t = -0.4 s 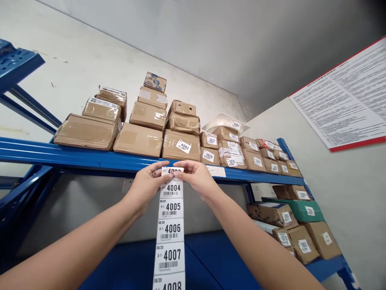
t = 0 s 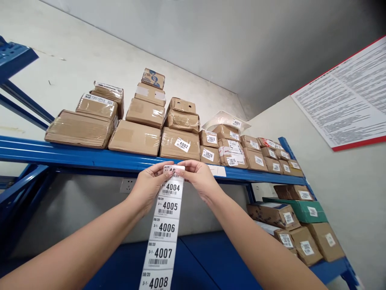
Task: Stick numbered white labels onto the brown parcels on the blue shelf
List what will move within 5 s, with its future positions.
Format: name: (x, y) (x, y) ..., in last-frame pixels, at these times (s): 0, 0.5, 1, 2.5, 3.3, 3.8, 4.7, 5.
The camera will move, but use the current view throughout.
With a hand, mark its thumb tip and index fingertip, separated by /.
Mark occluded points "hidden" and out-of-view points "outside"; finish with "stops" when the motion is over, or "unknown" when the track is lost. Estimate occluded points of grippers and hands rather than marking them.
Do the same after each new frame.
strip of numbered white labels: (165, 228) (180, 203) (167, 200) (169, 186) (166, 186) (154, 218) (25, 203) (47, 201)
white label 4003: (174, 171) (170, 138) (185, 120) stops
white label 4004: (171, 188) (174, 152) (176, 151) (187, 102) (187, 107) stops
white label 4005: (168, 207) (176, 167) (172, 165) (173, 141) (168, 139) (162, 166) (144, 139) (138, 138)
white label 4006: (165, 228) (179, 187) (170, 183) (174, 155) (170, 155) (158, 183) (87, 131) (88, 127)
white label 4007: (160, 255) (181, 207) (167, 201) (171, 170) (168, 172) (156, 201) (73, 141) (76, 141)
white label 4008: (156, 281) (182, 231) (164, 223) (169, 186) (165, 191) (153, 223) (61, 156) (70, 159)
white label 4009: hidden hidden hidden (167, 203) (163, 210) (152, 245) (46, 178) (61, 181)
white label 4010: hidden hidden hidden (164, 218) hidden hidden (23, 206) (46, 203)
white label 4012: hidden hidden hidden hidden hidden hidden outside (22, 235)
left hand: (176, 171)/(173, 162) (180, 139)/(174, 146) (176, 146)/(175, 153) (175, 144)/(160, 154) (167, 142)/(168, 155) (163, 161)/(160, 170) (87, 129)/(85, 131) (83, 123)/(85, 130)
right hand: (172, 172)/(177, 167) (176, 136)/(176, 135) (186, 119)/(187, 111) (194, 100)/(192, 99) (173, 122)/(170, 127) (165, 164)/(165, 164) (148, 140)/(153, 130) (137, 138)/(142, 138)

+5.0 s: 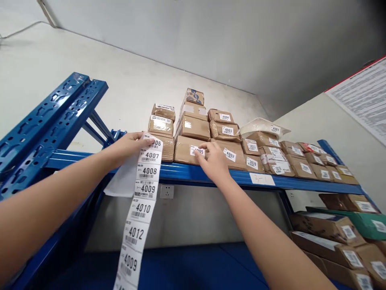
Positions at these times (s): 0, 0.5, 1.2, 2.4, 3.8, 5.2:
strip of numbered white labels: (141, 208) (163, 228) (180, 220) (166, 219) (168, 201) (181, 178)
white label 4006: (154, 143) (176, 165) (192, 125) stops
white label 4007: (151, 156) (173, 184) (186, 165) (183, 165) (196, 111) (196, 112)
white label 4008: (148, 172) (168, 207) (184, 184) (179, 182) (176, 166) (196, 97)
white label 4009: (146, 190) (163, 232) (182, 203) (174, 200) (172, 184) (183, 161)
white label 4010: (141, 209) (156, 266) (180, 227) (167, 219) (168, 206) (182, 176)
white label 4012: (134, 235) (150, 244) (177, 258) (157, 246) (164, 227) (181, 191)
left hand: (157, 141)/(154, 146) (175, 161)/(173, 168) (189, 166)/(186, 174) (180, 158)/(179, 170) (172, 158)/(171, 166) (179, 164)/(161, 172)
right hand: (194, 151)/(196, 150) (179, 161)/(181, 160) (198, 123)/(197, 123) (186, 163)/(190, 161) (198, 112)/(199, 111) (202, 95)/(198, 92)

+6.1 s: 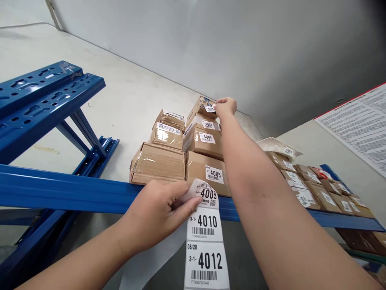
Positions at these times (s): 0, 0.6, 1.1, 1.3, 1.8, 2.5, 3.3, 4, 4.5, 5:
strip of numbered white labels: (204, 234) (203, 240) (215, 285) hidden hidden hidden hidden (104, 216) (109, 208) (89, 252)
small brown parcel with blue print: (204, 108) (202, 106) (262, 160) outside hidden hidden hidden (218, 90) (201, 111) (205, 110)
white label 4008: (210, 108) (206, 104) (290, 166) outside hidden hidden hidden (224, 94) (214, 101) (203, 109)
white label 4009: (205, 194) (203, 198) (203, 168) hidden hidden hidden hidden (111, 123) (112, 125) (124, 134)
white label 4010: (204, 223) (205, 229) (213, 200) hidden hidden hidden hidden (111, 145) (114, 146) (123, 159)
white label 4012: (206, 264) (205, 270) (210, 240) hidden hidden hidden hidden hidden hidden (118, 183)
left hand: (195, 196)/(172, 208) (194, 200)/(169, 211) (197, 188)/(205, 185) outside/(289, 226) unknown
right hand: (216, 109)/(216, 103) (199, 110)/(217, 99) unknown

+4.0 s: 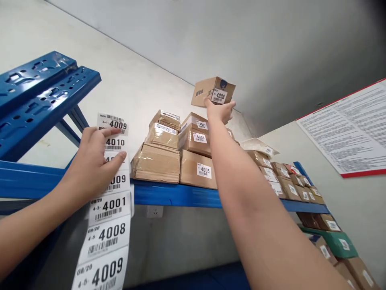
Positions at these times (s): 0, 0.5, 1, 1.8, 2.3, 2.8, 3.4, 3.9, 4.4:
strip of numbered white labels: (110, 205) (114, 199) (103, 232) outside outside outside (134, 277) (130, 281) (121, 267)
small brown parcel with blue print: (213, 93) (197, 110) stops
white label 4008: (219, 97) (208, 104) (198, 110) stops
white label 4009: (113, 124) (115, 126) (127, 137) (151, 177) (159, 161) (162, 162) stops
white label 4010: (114, 144) (118, 145) (128, 158) (153, 196) (152, 201) (147, 190) (152, 159) (163, 135) (163, 136)
white label 4012: hidden hidden (123, 179) (149, 223) (146, 230) (139, 219) (155, 180) (152, 185) (153, 170)
left hand: (124, 149)/(118, 131) (126, 152)/(122, 134) (127, 153)/(128, 142) (158, 190)/(144, 204) (152, 203)/(122, 228) (141, 194)/(128, 221) (163, 168)/(154, 177) (157, 186)/(152, 192) (157, 167)/(157, 167)
right hand: (207, 100)/(228, 102) (194, 107)/(203, 114) (172, 106)/(169, 108) (160, 170)/(159, 172) (164, 157)/(162, 161) (162, 168)/(150, 176) (162, 156)/(165, 157) (166, 134)/(173, 122) (159, 166)/(162, 162)

